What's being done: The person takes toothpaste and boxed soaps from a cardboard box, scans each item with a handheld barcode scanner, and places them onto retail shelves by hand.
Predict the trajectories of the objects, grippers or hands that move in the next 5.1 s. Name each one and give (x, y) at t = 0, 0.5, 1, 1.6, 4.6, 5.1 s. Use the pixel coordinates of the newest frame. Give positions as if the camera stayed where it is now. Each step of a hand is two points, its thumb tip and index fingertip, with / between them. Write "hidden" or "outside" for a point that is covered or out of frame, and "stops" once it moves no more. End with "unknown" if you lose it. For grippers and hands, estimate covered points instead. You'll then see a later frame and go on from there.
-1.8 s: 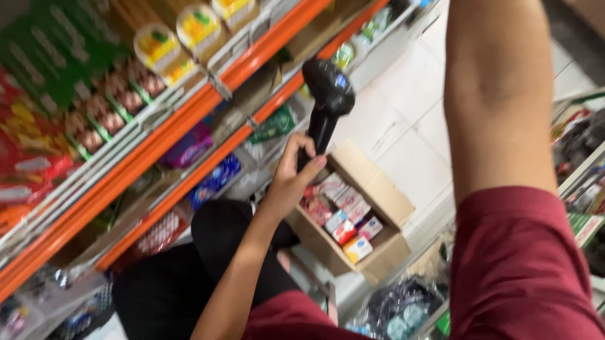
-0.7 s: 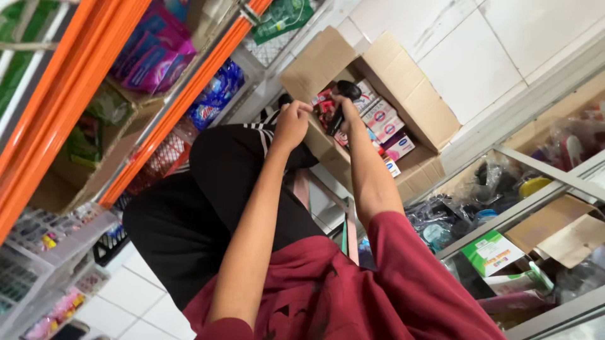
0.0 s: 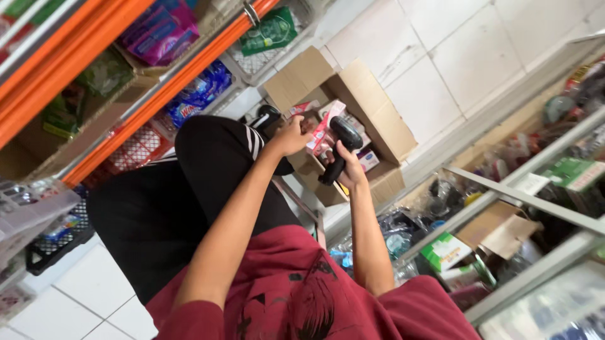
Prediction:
black handheld barcode scanner: (343, 142) (299, 192) (291, 180) (307, 165) hidden hidden
red and white Pepsodent toothpaste box: (326, 125) (273, 118) (218, 131) (282, 117) hidden hidden
left hand: (309, 128)/(302, 114) (283, 168)/(259, 119) (220, 205)/(214, 141) (276, 213)/(269, 148) outside outside
right hand: (340, 140)/(332, 132) (300, 221)/(312, 212) (258, 192)/(264, 172) (265, 169)/(282, 133) unknown

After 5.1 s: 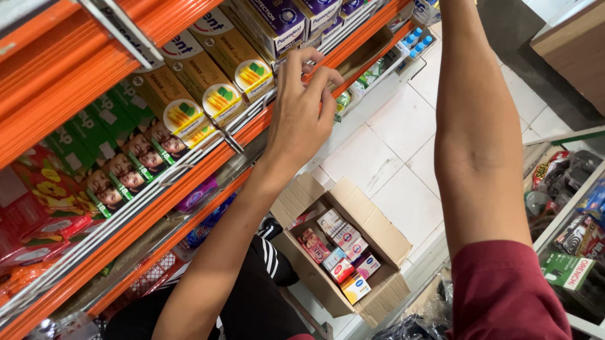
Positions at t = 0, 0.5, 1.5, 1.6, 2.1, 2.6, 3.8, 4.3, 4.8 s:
black handheld barcode scanner: hidden (396, 150) (343, 207) (346, 214) (345, 261) (248, 326) hidden hidden (394, 80)
red and white Pepsodent toothpaste box: (304, 217) (304, 217) (350, 202) (355, 205) (303, 311) outside hidden hidden hidden
left hand: (327, 92)/(336, 85) (361, 171)/(366, 165) (319, 195)/(320, 191) (318, 196)/(318, 193) (306, 217)/(314, 212) (193, 232)/(212, 230) (284, 168)/(293, 158) (286, 168)/(293, 163) (281, 158)/(285, 152)

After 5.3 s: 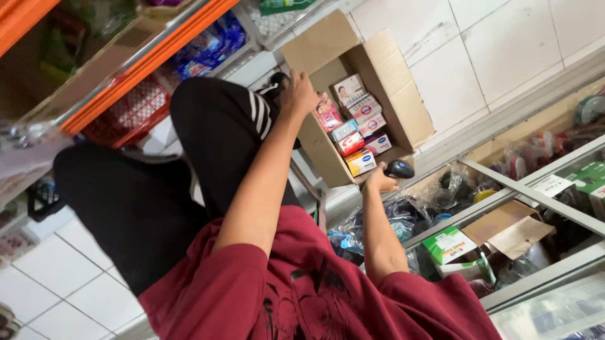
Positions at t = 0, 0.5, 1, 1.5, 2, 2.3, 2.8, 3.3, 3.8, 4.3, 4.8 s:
black handheld barcode scanner: (397, 170) (405, 184) (417, 189) (460, 176) (316, 232) (164, 292) outside (20, 322) (53, 288) (85, 271) (87, 260)
open cardboard box: (354, 111) (370, 122) (382, 131) (377, 125) (166, 231) outside outside outside (100, 325) (125, 306) (124, 308)
left hand: (315, 91)/(301, 76) (318, 102)/(313, 74) (326, 92)/(330, 88) (284, 112)/(285, 106) outside outside outside outside outside outside outside
right hand: (385, 158)/(394, 170) (386, 174)/(392, 175) (400, 179)/(406, 178) (430, 174)/(442, 173) (365, 210)/(379, 184) (191, 249)/(162, 234) outside (49, 325)/(19, 320) (75, 288)/(46, 283) (105, 274)/(76, 267) (103, 263)/(94, 258)

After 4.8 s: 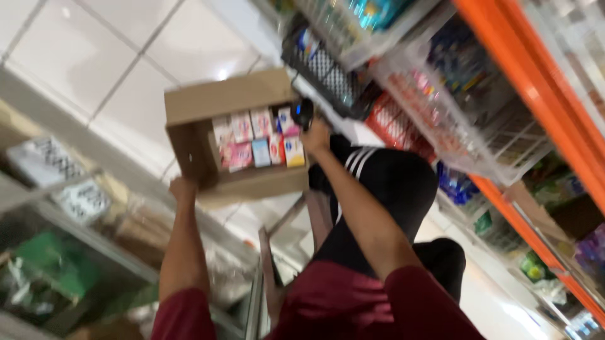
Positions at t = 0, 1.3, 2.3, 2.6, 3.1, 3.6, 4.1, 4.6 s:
black handheld barcode scanner: (302, 113) (315, 130) (310, 137) (313, 130) (430, 169) (484, 235) (511, 249) (531, 222)
pink Giv soap pack: (236, 156) (236, 156) (245, 147) (250, 137) (390, 192) (460, 217) (481, 225) (518, 237)
left hand: (194, 169)/(186, 174) (259, 142)/(239, 124) (247, 145)/(229, 143) (250, 132)/(237, 127) (367, 160)/(364, 131) (446, 214)/(444, 173) (463, 226)/(466, 170) (480, 251)/(531, 208)
right hand: (303, 129)/(306, 119) (316, 149)/(317, 136) (312, 153)/(317, 144) (312, 148)/(319, 131) (398, 186)/(404, 173) (478, 254)/(491, 241) (500, 265)/(517, 250) (492, 227)/(506, 212)

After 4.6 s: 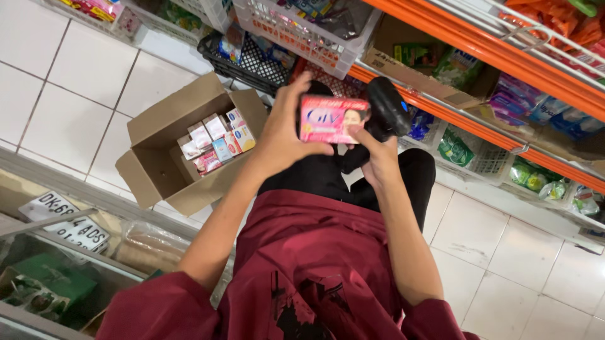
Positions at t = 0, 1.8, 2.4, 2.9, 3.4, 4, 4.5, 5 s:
black handheld barcode scanner: (384, 115) outside outside outside outside (212, 100) (212, 119) (210, 125)
pink Giv soap pack: (334, 120) outside outside outside outside hidden hidden hidden
pink Giv soap pack: (207, 162) (207, 162) (207, 162) (207, 162) (207, 162) (207, 162) (207, 162) (197, 149)
right hand: (349, 131)/(362, 114) outside outside outside (413, 4)/outside (204, 120)/(205, 113) (207, 136)/(213, 127) (210, 142)/(214, 129)

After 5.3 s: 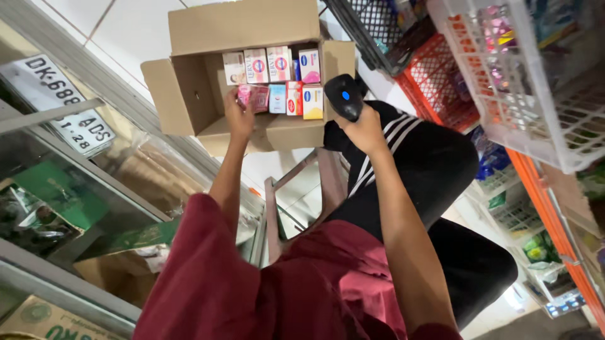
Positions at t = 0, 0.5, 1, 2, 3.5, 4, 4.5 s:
black handheld barcode scanner: (344, 97) (429, 132) (557, 216) (554, 250) outside outside outside
pink Giv soap pack: (252, 98) (389, 155) (537, 220) (530, 218) outside outside outside
left hand: (255, 100)/(241, 93) (361, 110)/(360, 90) (491, 204)/(477, 125) (492, 219)/(493, 152) outside unknown
right hand: (339, 118)/(344, 107) (403, 147)/(404, 134) (525, 221)/(531, 204) (533, 270)/(553, 247) outside outside outside

